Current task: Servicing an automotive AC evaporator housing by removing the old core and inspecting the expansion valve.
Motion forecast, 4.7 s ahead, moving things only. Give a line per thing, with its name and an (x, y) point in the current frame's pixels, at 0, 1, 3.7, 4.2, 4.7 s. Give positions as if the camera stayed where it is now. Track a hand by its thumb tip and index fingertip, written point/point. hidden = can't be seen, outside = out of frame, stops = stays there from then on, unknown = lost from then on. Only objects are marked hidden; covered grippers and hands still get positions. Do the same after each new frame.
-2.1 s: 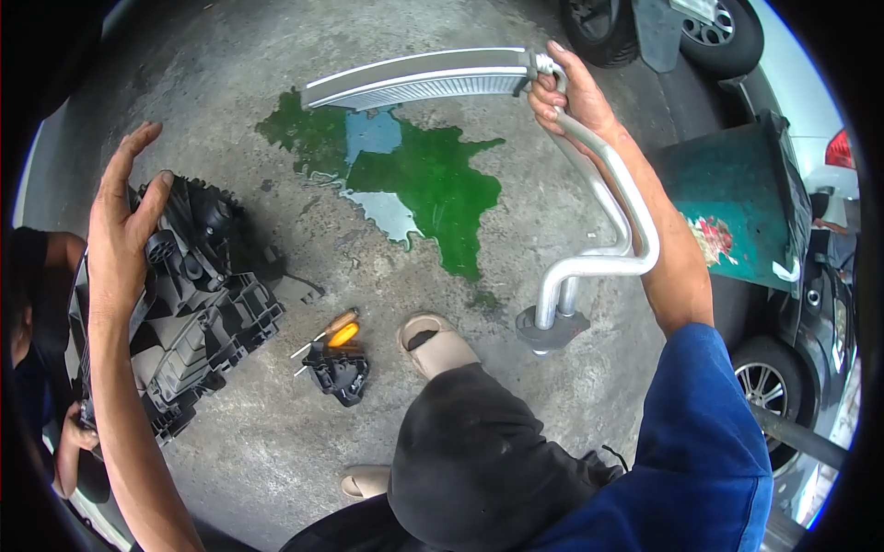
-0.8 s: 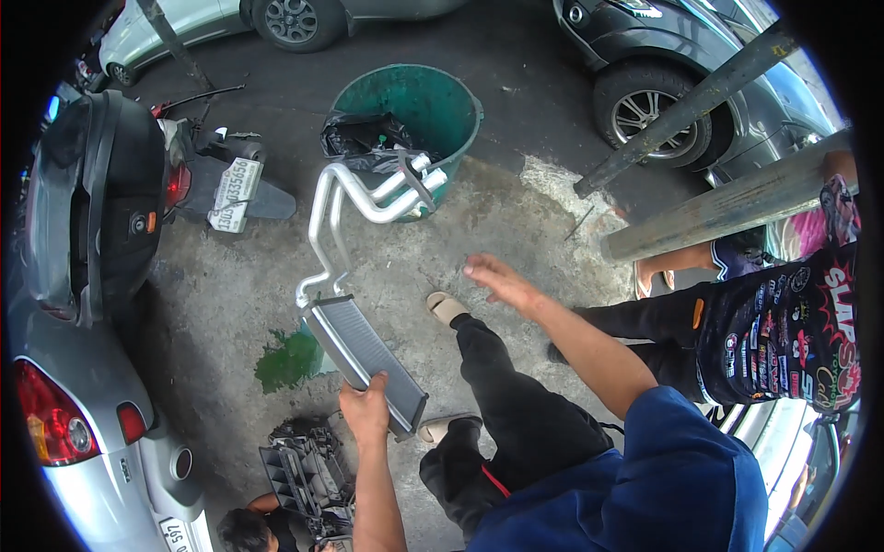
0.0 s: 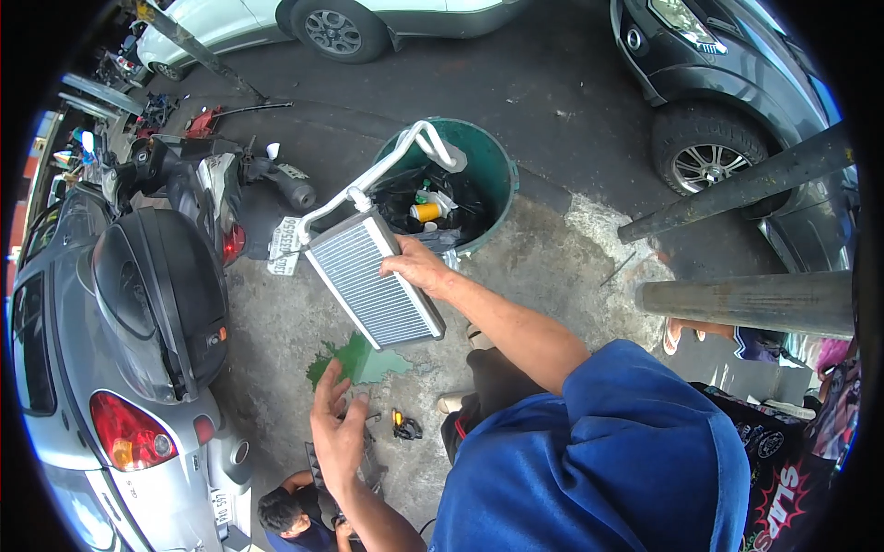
aluminium heater core with pipes: (373, 280) (387, 274) hidden (452, 323) (437, 335)
left hand: (362, 400)/(335, 364) outside unknown
right hand: (382, 270)/(371, 252) (404, 240)/(393, 235) (135, 119)/(137, 99) (464, 328)/(450, 304) (456, 331)/(439, 309)

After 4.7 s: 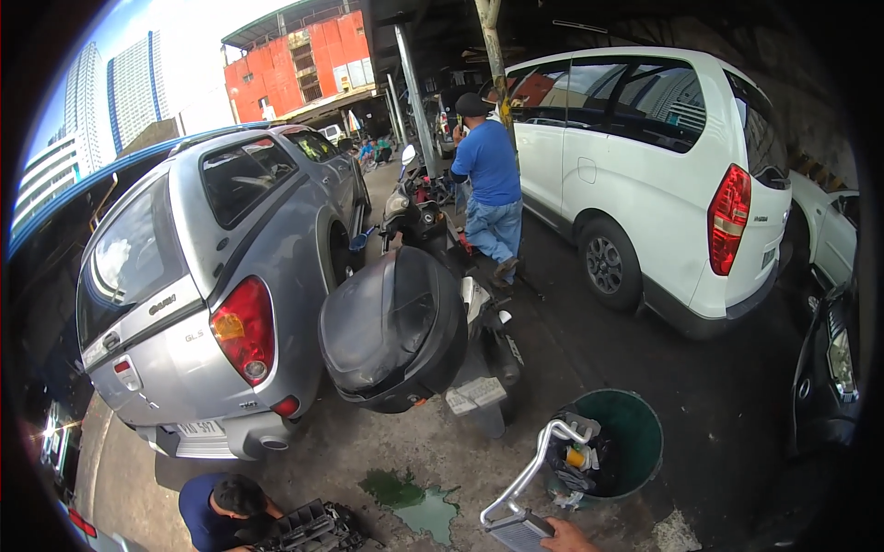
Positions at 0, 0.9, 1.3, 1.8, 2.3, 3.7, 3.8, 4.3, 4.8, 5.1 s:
aluminium heater core with pipes: (522, 533) outside outside outside outside outside stops
right hand: (539, 539)/(540, 518) outside outside outside outside outside outside outside outside outside

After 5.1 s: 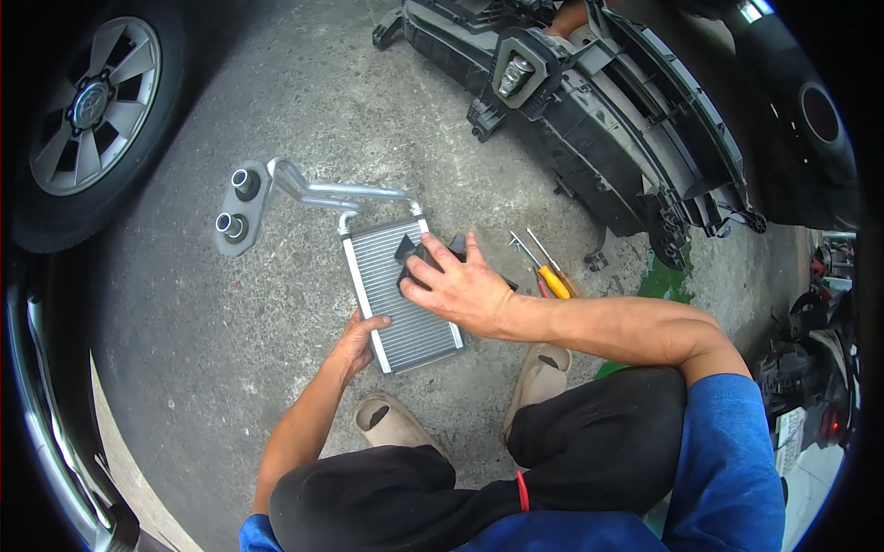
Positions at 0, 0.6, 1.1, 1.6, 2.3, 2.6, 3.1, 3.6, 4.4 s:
black plastic cover and bracket pieces: (431, 266) (384, 292) (400, 288) (400, 288) (400, 288) (400, 288) (400, 288) (392, 288) (404, 284)
right hand: (440, 299)/(411, 278) (401, 315)/(372, 287) (512, 246)/(503, 227) (525, 250)/(513, 232) (526, 253)/(531, 241) (523, 248)/(529, 240) (526, 250)/(534, 239) (422, 290)/(427, 284) (469, 280)/(465, 263)

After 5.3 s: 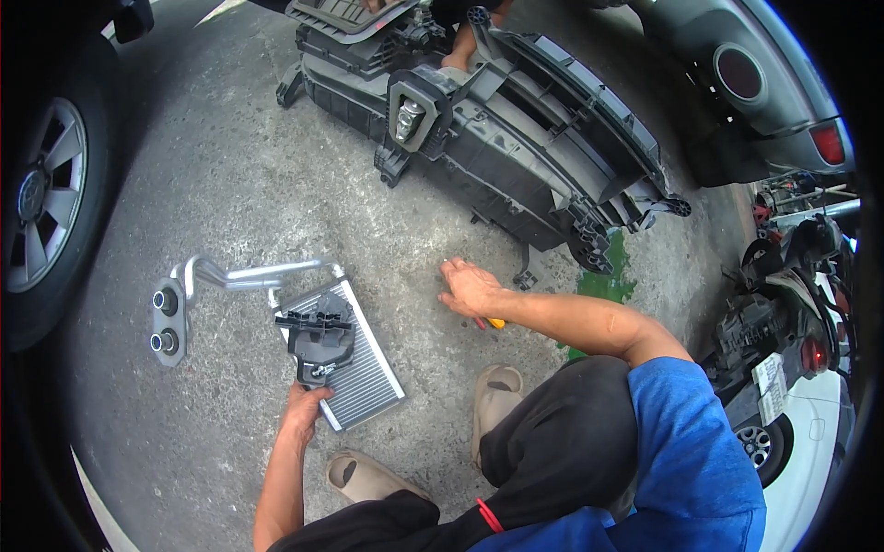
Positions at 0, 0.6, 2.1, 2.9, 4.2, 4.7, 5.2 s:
bunch of screwdrivers with yellow and brown handles: (489, 316) (481, 301) (483, 303) (457, 310) (471, 302) (467, 317) (466, 319)
left hand: (331, 394)/(321, 376) (327, 395)/(306, 373) outside (310, 141)/(321, 115) (304, 180)/(308, 161) (292, 188)/(298, 167) (285, 193)/(290, 170)
right hand: (437, 299)/(445, 275) (467, 311)/(474, 286) (473, 320)/(474, 304) (433, 334)/(432, 308) (468, 307)/(478, 278) (475, 320)/(475, 294) (478, 313)/(476, 299)

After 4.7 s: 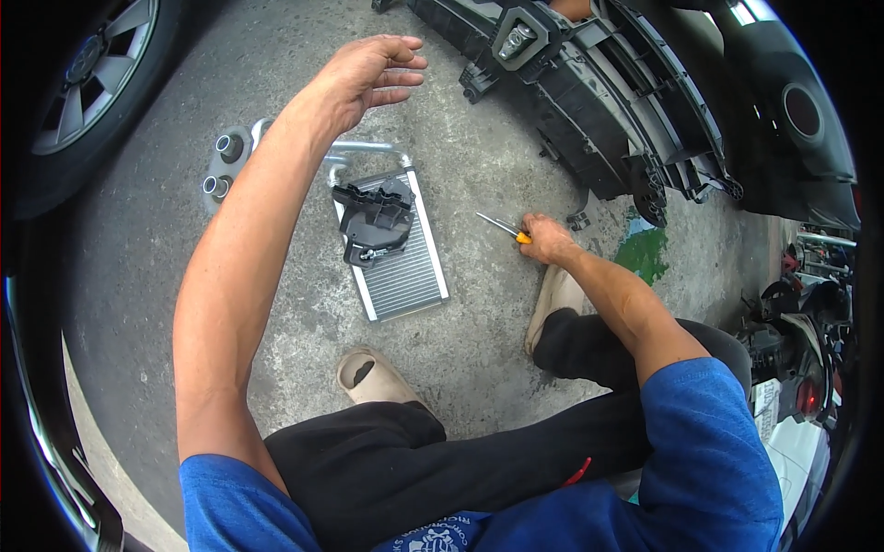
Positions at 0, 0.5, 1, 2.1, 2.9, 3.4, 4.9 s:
bunch of screwdrivers with yellow and brown handles: (524, 237) (525, 238) (495, 209) (439, 254) (448, 205) stops
left hand: (411, 56)/(414, 46) (403, 58)/(406, 47) (402, 57)/(405, 47) (405, 53)/(407, 43) (415, 46)/(416, 40) (321, 58)/(325, 57) (611, 102)/(562, 88)
right hand: (523, 249)/(527, 226) (527, 244)/(527, 231) (485, 210)/(492, 197) (423, 246)/(420, 238) (453, 131)/(460, 107) (416, 137)/(420, 106) (709, 99)/(698, 106)

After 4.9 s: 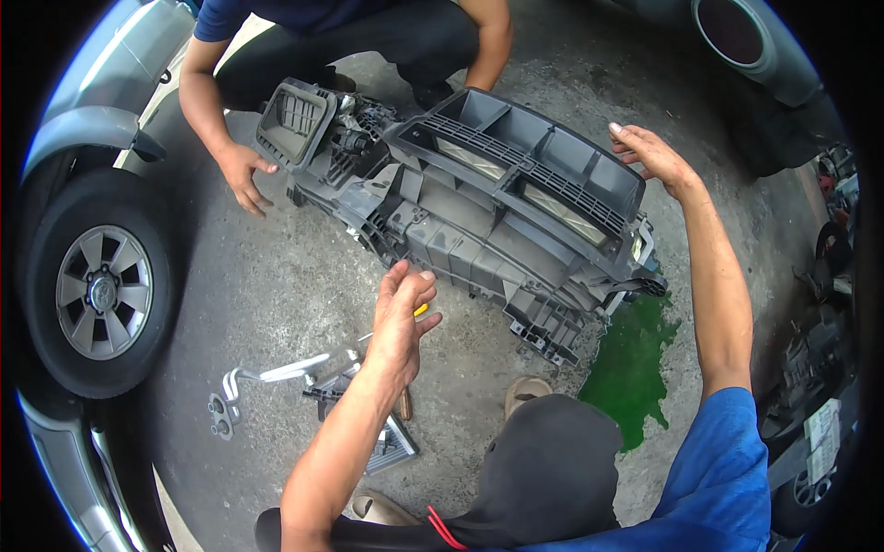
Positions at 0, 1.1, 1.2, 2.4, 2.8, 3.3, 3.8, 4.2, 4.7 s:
black AC evaporator housing: (470, 214) (410, 297) (406, 294) (512, 297) (489, 298) (457, 286) (448, 272) (435, 272) (433, 261)
left hand: (437, 279)/(417, 263) (338, 248)/(360, 247) (335, 250)/(357, 249) (615, 350)/(568, 326) (565, 374)/(553, 348) (581, 302)/(575, 278) (600, 318)/(588, 293) (602, 316)/(587, 297) (595, 393)/(592, 386)
right hand: (611, 126)/(614, 138) (547, 283)/(525, 289) (549, 288)/(522, 295) (511, 368)/(509, 362) (502, 375)/(500, 368) (512, 363)/(506, 358) (507, 351)/(505, 352) (514, 359)/(505, 353) (545, 250)/(539, 244)

